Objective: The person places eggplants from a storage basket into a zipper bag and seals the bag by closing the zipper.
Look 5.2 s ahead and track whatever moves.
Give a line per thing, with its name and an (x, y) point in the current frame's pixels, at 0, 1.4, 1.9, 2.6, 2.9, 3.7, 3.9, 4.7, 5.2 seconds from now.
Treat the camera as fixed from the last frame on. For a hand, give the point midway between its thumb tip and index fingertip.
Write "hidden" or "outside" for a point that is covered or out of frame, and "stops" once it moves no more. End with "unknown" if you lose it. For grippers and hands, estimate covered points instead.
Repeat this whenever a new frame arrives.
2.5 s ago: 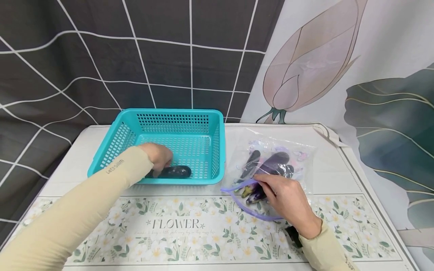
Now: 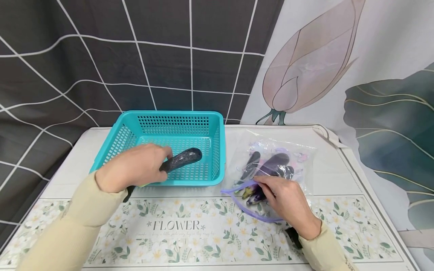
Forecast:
dark eggplant with green stem: (170, 164) (191, 200) (206, 208) (220, 210) (226, 212) (238, 211) (241, 211) (250, 210) (254, 210)
left hand: (168, 168) (187, 204) (200, 215) (212, 219) (218, 221) (231, 220) (234, 219) (244, 218) (247, 219)

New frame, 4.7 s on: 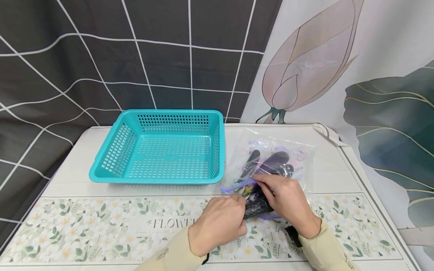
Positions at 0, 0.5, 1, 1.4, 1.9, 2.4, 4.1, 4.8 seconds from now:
dark eggplant with green stem: (250, 209) (254, 208) (258, 207) (261, 207) (263, 206) (266, 204) (276, 195) (281, 192)
left hand: (243, 216) (246, 217) (255, 216) (257, 217) (258, 216) (256, 213) (263, 208) (265, 209)

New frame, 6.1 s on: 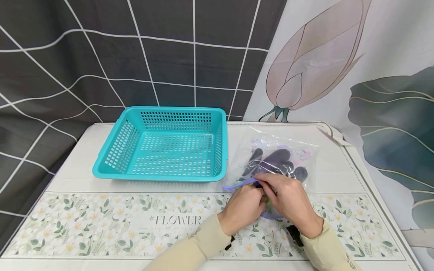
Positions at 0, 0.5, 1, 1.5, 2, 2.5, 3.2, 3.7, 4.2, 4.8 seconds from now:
left hand: (267, 202) (256, 204) (251, 199) (244, 206) (253, 211) (278, 207) (299, 210) (295, 206) (292, 205) (291, 204)
right hand: (263, 180) (262, 181) (268, 196) (297, 223) (307, 222) (307, 213) (297, 209) (298, 208) stops

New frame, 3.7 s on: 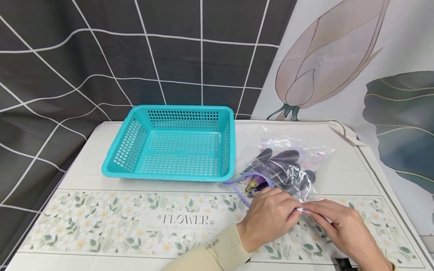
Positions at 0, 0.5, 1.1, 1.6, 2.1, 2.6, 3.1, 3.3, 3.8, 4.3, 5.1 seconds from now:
left hand: (305, 209) (302, 208) (301, 207) (300, 206) (299, 205) (298, 205) (296, 204) (296, 203) (294, 202) (293, 202) (290, 200)
right hand: (309, 211) (310, 212) (311, 211) (312, 210) (314, 209) (315, 208) (317, 208) stops

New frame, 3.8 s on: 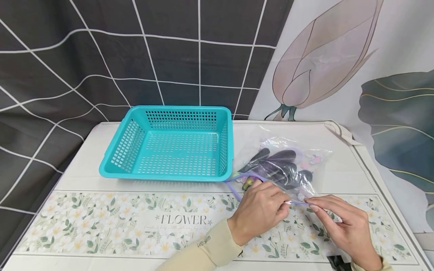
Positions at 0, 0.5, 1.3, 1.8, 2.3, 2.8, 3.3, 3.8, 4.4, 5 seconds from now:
left hand: (291, 202) (290, 201) (287, 199) (286, 198) (285, 197) (284, 196) (283, 195) (282, 195) (281, 195) (278, 194)

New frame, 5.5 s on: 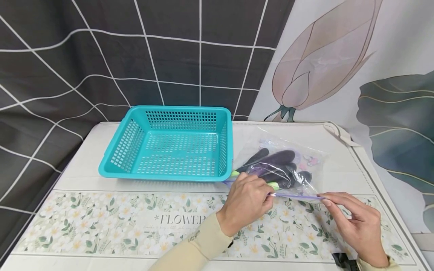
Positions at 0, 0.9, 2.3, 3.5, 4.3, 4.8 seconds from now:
left hand: (275, 195) (271, 195) (265, 196) (259, 198) (254, 201) (251, 201)
right hand: (328, 198) (329, 197) (333, 195) (338, 195) stops

